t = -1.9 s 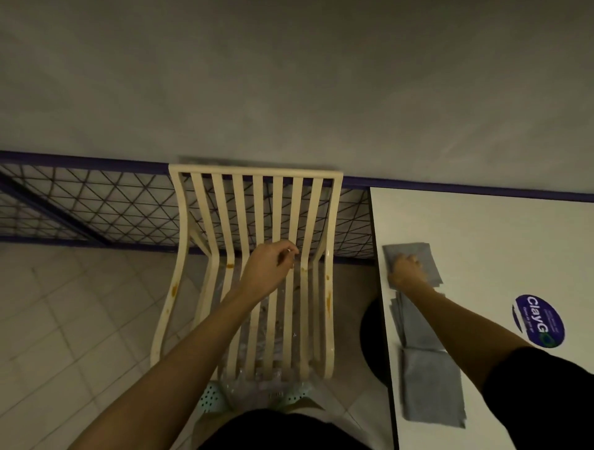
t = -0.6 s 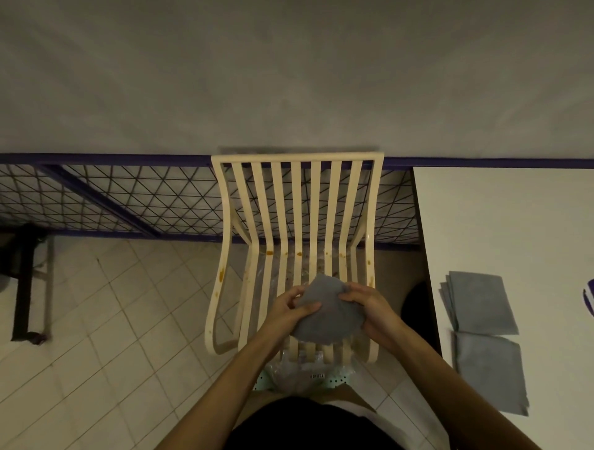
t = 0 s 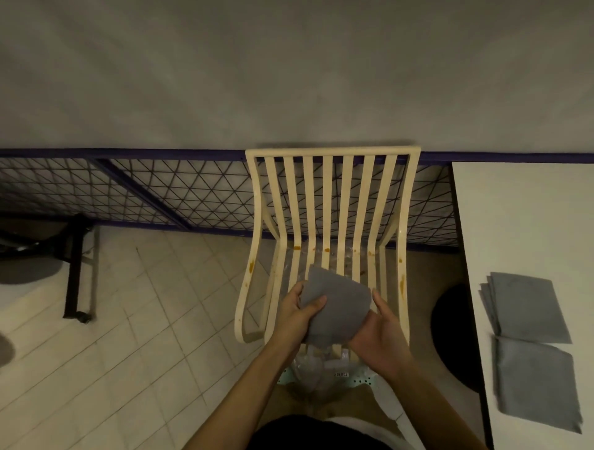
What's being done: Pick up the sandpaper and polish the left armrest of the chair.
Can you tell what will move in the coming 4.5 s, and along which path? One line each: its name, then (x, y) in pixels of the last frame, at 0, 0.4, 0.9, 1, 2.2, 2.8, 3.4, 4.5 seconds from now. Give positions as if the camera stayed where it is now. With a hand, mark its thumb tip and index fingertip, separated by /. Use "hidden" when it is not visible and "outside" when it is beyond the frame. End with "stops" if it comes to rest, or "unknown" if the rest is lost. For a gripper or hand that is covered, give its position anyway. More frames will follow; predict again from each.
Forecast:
gray sandpaper sheet: (334, 306) (297, 312) (261, 307) (263, 311) (235, 338) (239, 320) (242, 314) (245, 296)
left hand: (327, 297)/(320, 282) (281, 304)/(285, 300) (254, 303)/(250, 299) (255, 309)/(252, 306) (231, 340)/(229, 324) (235, 310)/(241, 311) (228, 297)/(241, 296) (226, 282)/(238, 279)
right hand: (371, 291)/(343, 292) (306, 301)/(306, 292) unknown

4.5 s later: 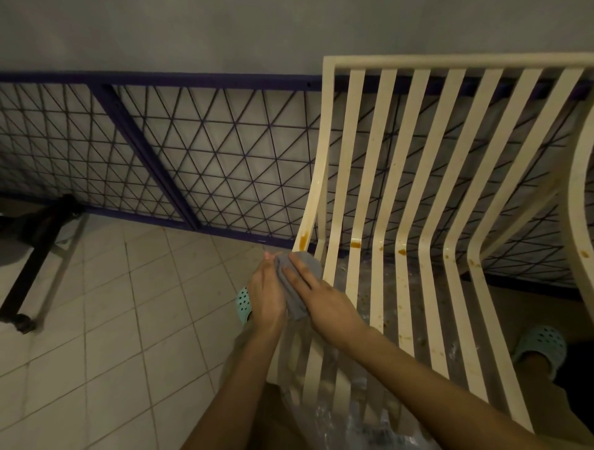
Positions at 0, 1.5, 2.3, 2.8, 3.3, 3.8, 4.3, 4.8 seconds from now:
gray sandpaper sheet: (298, 282) (304, 270) (300, 272) (294, 299) (312, 222) (312, 221) (296, 272) (285, 296)
left hand: (265, 254)/(285, 257) (264, 253)/(287, 254) (265, 253)/(288, 256) (259, 256)/(284, 260) (259, 254)/(283, 255) (257, 255)/(282, 256) (253, 256)/(279, 255) (250, 258)/(280, 258)
right hand: (307, 300)/(284, 259) (311, 283)/(294, 243) (307, 286)/(291, 245) (295, 314)/(283, 270) (314, 237)/(302, 203) (316, 238)/(306, 202) (297, 295)/(290, 248) (279, 295)/(276, 272)

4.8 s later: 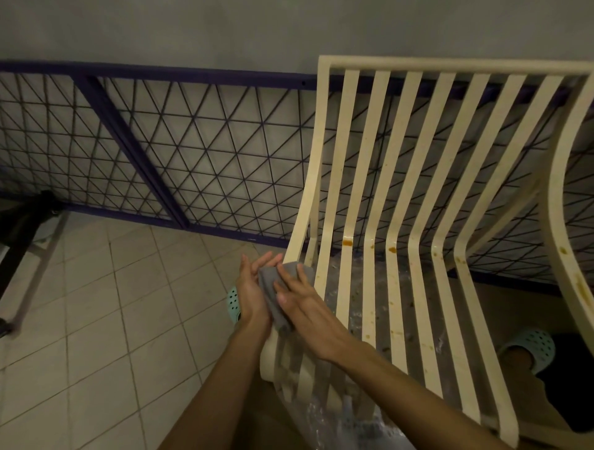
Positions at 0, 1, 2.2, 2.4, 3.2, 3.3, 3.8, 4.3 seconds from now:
gray sandpaper sheet: (283, 294) (288, 262) (347, 299) (329, 300) (287, 257) (279, 284) (294, 242) (312, 187)
left hand: (246, 256)/(275, 256) (277, 270)/(264, 249) (320, 289)/(323, 280) (321, 284)/(332, 265) (243, 238)/(265, 240) (232, 235)/(256, 237) (256, 233)/(273, 233) (295, 191)/(305, 191)
right hand: (278, 293)/(273, 270) (280, 267)/(272, 251) (341, 272)/(335, 264) (355, 280)/(347, 252) (294, 277)/(271, 256) (286, 311)/(260, 287) (281, 257)/(277, 238) (301, 202)/(296, 183)

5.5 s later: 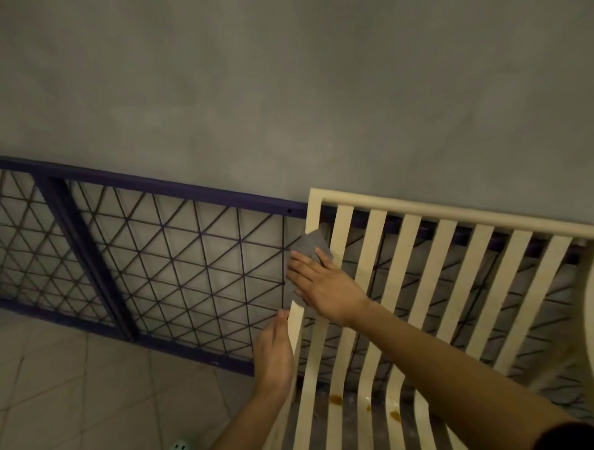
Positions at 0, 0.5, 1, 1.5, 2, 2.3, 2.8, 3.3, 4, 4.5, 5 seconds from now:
gray sandpaper sheet: (309, 264) (308, 273) (283, 363) outside outside (262, 422) outside outside outside outside outside
left hand: (280, 311)/(294, 310) (278, 301)/(297, 310) (236, 391)/(269, 396) outside outside outside/(243, 445) outside/(229, 448) outside outside outside (233, 403)/(253, 419)
right hand: (297, 288)/(289, 271) (294, 296)/(287, 275) (268, 381)/(292, 341) outside outside (261, 394)/(266, 395) outside outside outside outside outside/(249, 446)

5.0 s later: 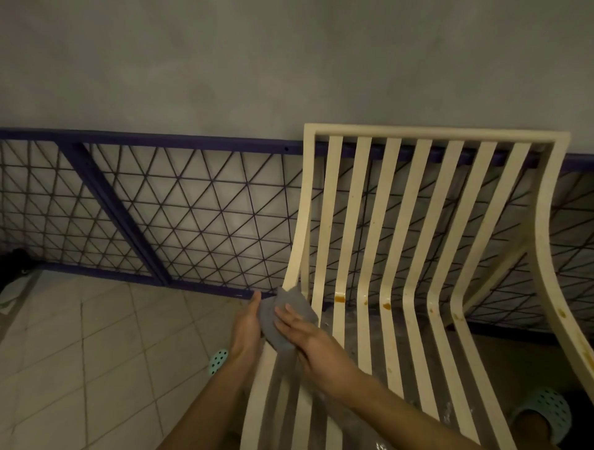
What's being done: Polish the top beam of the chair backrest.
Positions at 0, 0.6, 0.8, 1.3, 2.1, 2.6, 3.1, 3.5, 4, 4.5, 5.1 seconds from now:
gray sandpaper sheet: (286, 319) (304, 207) (309, 165) (314, 127) (352, 140) (426, 145) (512, 149) (494, 148) (441, 145) (364, 141) (355, 147)
left hand: (258, 290)/(274, 302) (291, 210)/(301, 211) (297, 173)/(304, 167) (304, 123)/(299, 118) (334, 121)/(329, 133) (328, 156)/(326, 125) (314, 158)/(321, 122) (325, 128)/(325, 124) (320, 121)/(324, 129) stops
right hand: (288, 340)/(272, 311) (317, 220)/(292, 207) (315, 182)/(298, 167) (320, 138)/(310, 118) (341, 137)/(347, 127) (412, 138)/(421, 135) (501, 145)/(506, 141) (480, 127)/(487, 144) (425, 126)/(438, 134) (347, 125)/(358, 135) (338, 117)/(344, 128)

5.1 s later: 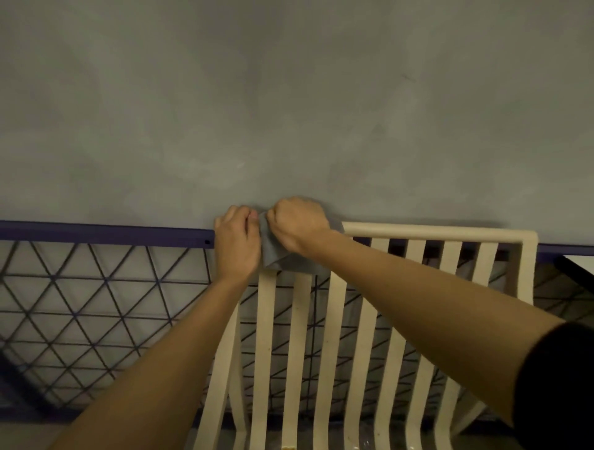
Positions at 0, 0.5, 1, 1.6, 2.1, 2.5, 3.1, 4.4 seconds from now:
gray sandpaper sheet: (295, 241) (301, 242) (374, 246) (398, 246) (477, 247) (455, 246) (396, 242) (487, 243)
left hand: (249, 213)/(256, 224) (250, 210)/(253, 223) (287, 214)/(263, 233) (348, 220)/(346, 229) (348, 219)/(347, 227) (348, 217)/(346, 224) (345, 219)/(345, 222) (460, 223)/(452, 233)
right hand: (271, 206)/(281, 217) (274, 223)/(285, 217) (347, 227)/(355, 222) (378, 214)/(385, 227) (469, 209)/(477, 232) (444, 215)/(448, 230) (383, 216)/(388, 225) (470, 213)/(476, 230)

